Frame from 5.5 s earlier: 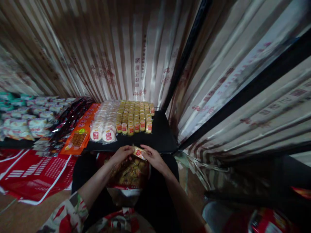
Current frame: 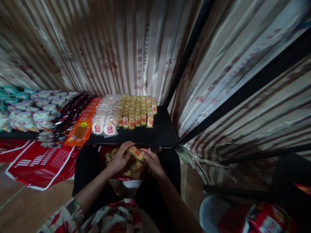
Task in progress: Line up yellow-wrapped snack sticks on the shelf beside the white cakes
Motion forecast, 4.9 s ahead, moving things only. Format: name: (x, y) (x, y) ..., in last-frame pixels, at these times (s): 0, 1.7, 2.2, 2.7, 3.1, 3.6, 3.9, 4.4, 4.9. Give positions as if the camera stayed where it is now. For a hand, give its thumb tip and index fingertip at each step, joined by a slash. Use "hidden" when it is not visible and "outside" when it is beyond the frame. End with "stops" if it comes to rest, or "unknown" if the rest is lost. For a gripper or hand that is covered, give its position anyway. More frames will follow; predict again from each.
yellow-wrapped snack stick: (136, 153) (157, 112) stops
right hand: (142, 152)/(140, 150) (158, 114)/(157, 112) (157, 113)/(156, 111) (158, 113)/(157, 110) (159, 126)/(159, 123) (135, 154)/(131, 152) unknown

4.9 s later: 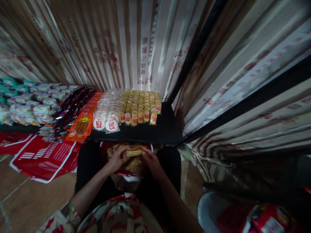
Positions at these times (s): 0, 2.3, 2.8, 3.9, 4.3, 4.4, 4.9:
yellow-wrapped snack stick: (134, 153) (160, 113) stops
right hand: (143, 153)/(141, 149) (161, 115)/(161, 111) (162, 117)/(163, 112) (134, 164)/(132, 162) (135, 162)/(132, 161) (135, 162)/(132, 161) (136, 162)/(131, 157)

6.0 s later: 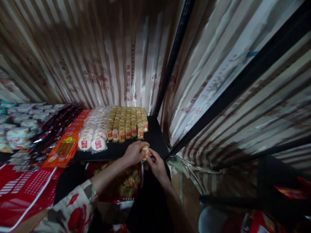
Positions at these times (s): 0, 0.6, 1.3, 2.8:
yellow-wrapped snack stick: (145, 152) (149, 131) (146, 129) (146, 129)
left hand: (143, 151)/(148, 145) (151, 141)/(152, 135) (150, 139)/(149, 134) (132, 186)/(136, 182)
right hand: (147, 155)/(147, 149) (151, 134)/(151, 131) (148, 131)/(148, 128) (131, 179)/(131, 179)

